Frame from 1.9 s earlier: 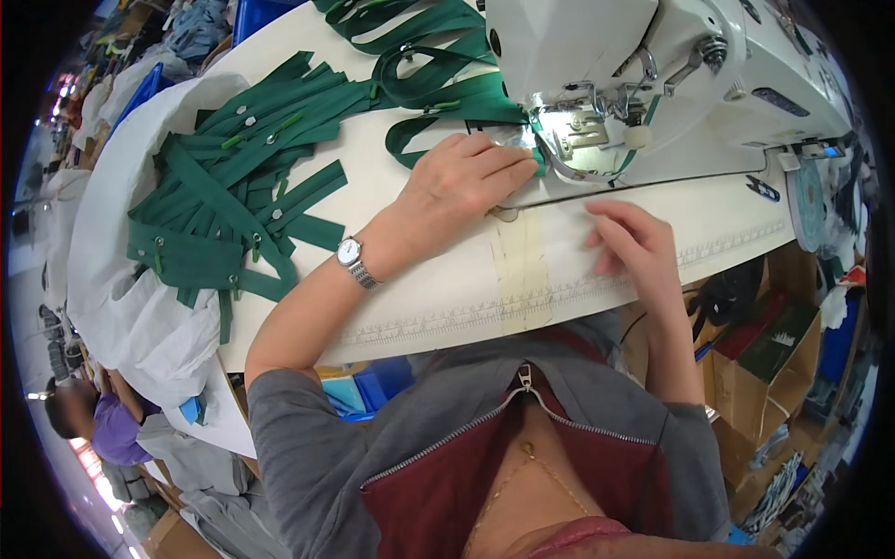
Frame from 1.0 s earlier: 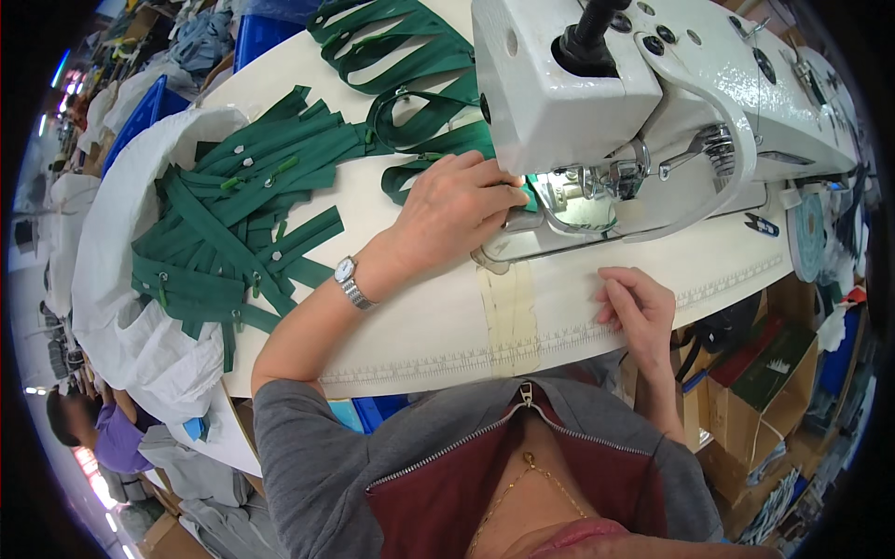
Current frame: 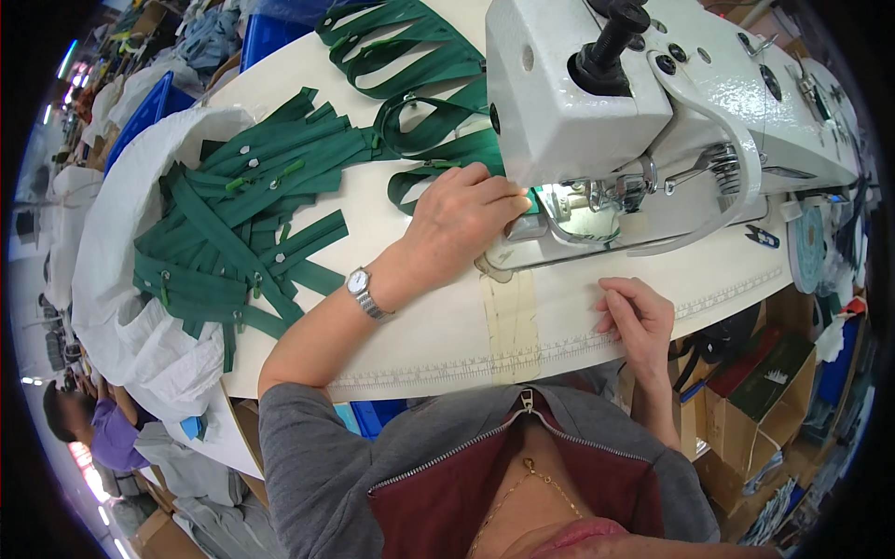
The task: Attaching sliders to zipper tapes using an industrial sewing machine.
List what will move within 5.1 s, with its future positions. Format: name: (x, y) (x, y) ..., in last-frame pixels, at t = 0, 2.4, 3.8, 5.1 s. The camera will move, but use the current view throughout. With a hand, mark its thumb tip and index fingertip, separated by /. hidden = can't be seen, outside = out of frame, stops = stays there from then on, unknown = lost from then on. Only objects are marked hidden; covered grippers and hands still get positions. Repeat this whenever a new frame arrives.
green zipper: (399, 187) (403, 184) (388, 136) (388, 136)
green zipper: (301, 246) (301, 246) (296, 237) (359, 246)
left hand: (506, 222)/(522, 204) (502, 223)/(519, 208) (332, 232)/(329, 218) (500, 224)/(516, 206)

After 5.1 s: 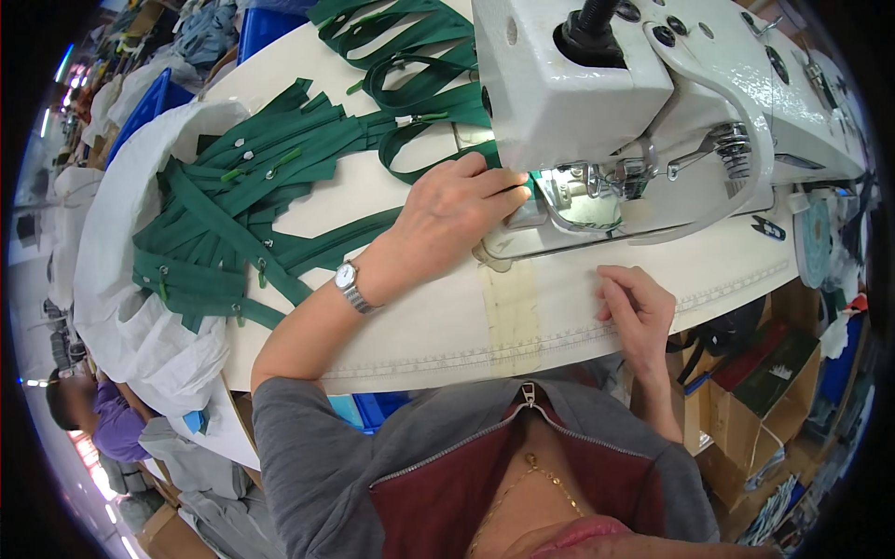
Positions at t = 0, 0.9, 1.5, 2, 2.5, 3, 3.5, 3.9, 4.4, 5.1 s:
green zipper: (357, 235) (400, 203) (394, 186) (392, 169) (389, 169) (390, 176) (392, 165) (385, 157) stops
green zipper: (293, 257) (293, 257) (293, 257) (293, 257) (293, 257) (293, 257) (293, 257) (293, 257) (265, 263) (356, 224)
left hand: (500, 212)/(517, 193) (395, 247)/(399, 169) (468, 262)/(487, 234) (492, 216)/(515, 204) (491, 206)/(508, 192) (495, 213)/(517, 196) (493, 203)/(513, 185) (394, 229)/(402, 217) (349, 247)/(349, 237) (493, 224)/(515, 208)
right hand: (608, 287)/(601, 271) (518, 314)/(519, 260) (527, 243)/(510, 280) (604, 296)/(596, 283) (600, 293)/(592, 281) (597, 293)/(589, 281) (603, 289)/(596, 275) (603, 286)/(594, 274) (609, 275)/(600, 263) (601, 287)/(594, 273)

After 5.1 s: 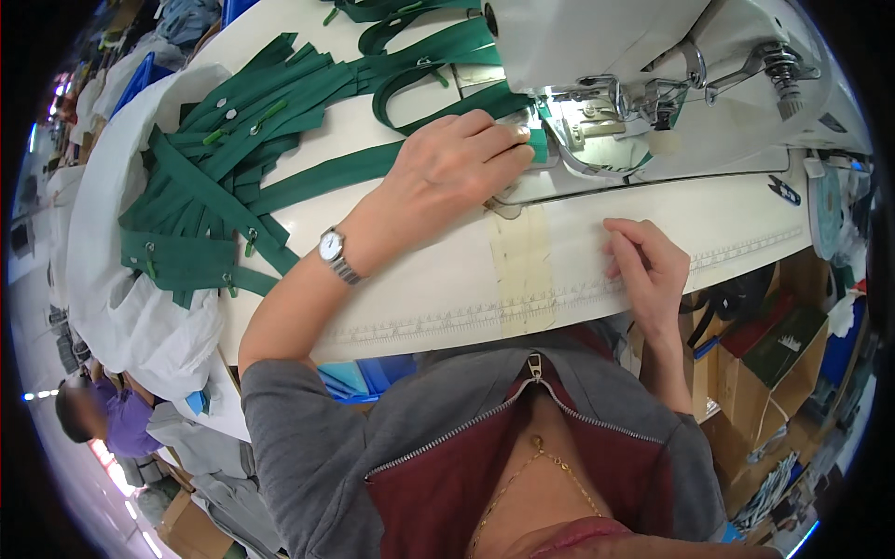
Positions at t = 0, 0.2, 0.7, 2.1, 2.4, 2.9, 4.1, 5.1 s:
green zipper: (343, 170) (342, 170) (341, 182) (374, 136) (451, 148) (455, 107) (396, 137) (389, 138)
left hand: (498, 170)/(521, 152) (495, 162)/(521, 140) (506, 158)/(523, 137) (389, 153)/(400, 131) (460, 182)/(470, 139) (423, 157)/(430, 109) (488, 174)/(520, 155) (500, 145)/(517, 145)
right hand: (616, 239)/(608, 224) (613, 242)/(605, 226) (612, 243)/(603, 227) (612, 237)/(604, 222) (560, 256)/(554, 216) (580, 209)/(569, 194) (627, 236)/(620, 217) (623, 234)/(616, 217)

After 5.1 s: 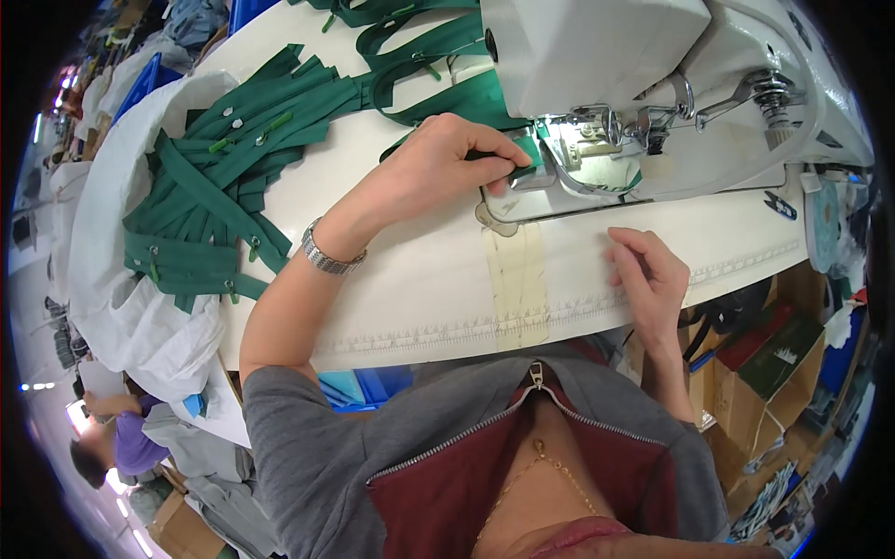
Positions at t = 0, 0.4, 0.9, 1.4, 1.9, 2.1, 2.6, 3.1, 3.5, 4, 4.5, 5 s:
green zipper: (382, 92) (382, 92) (382, 92) (382, 92) (382, 92) (382, 92) (382, 92) (463, 50) (443, 69) (422, 98) (402, 104) (398, 105)
green zipper: (392, 152) (521, 152) (401, 146) (399, 149) (399, 144) (396, 144) (406, 135) stops
left hand: (499, 162)/(516, 162) (522, 150)/(523, 158) (509, 144)/(511, 137) (511, 144)/(510, 138) (509, 141)/(509, 132) (511, 137)/(510, 133) (509, 115)/(510, 126) (470, 44)/(455, 44) (506, 26)/(520, 17) (511, 27)/(538, 22) (511, 50)/(529, 25) (501, 51)/(531, 23)
right hand: (619, 250)/(612, 233) (618, 252)/(611, 235) (614, 254)/(610, 237) (615, 254)/(609, 237) (617, 252)/(611, 235) (616, 252)/(612, 233) (619, 250)/(614, 234) (647, 248)/(641, 231) (706, 143)/(701, 135) (575, 56)/(575, 59) (555, 65)/(552, 64) (587, 79)/(557, 72)

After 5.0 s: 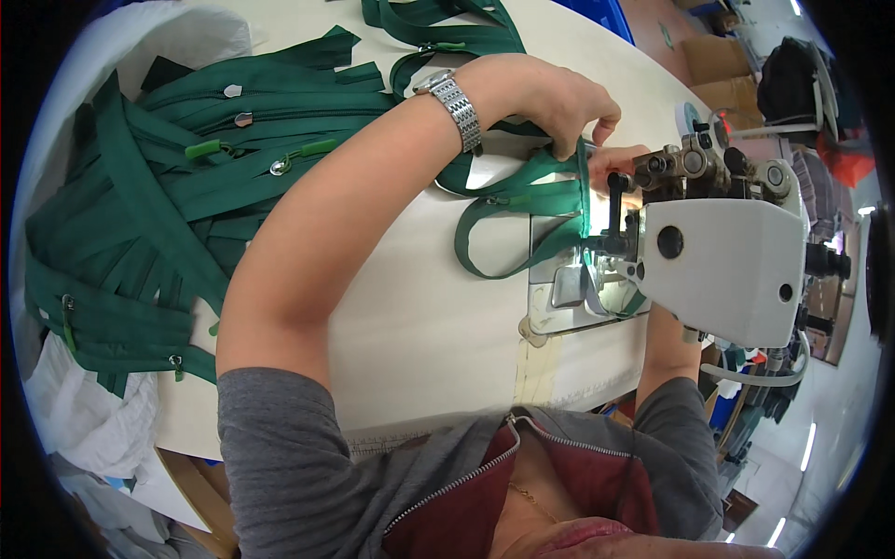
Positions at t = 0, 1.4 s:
green zipper: (453, 176) (518, 184)
left hand: (560, 154)/(593, 137) (461, 354)/(488, 323)
right hand: (612, 203)/(580, 180) (641, 273)/(636, 267)

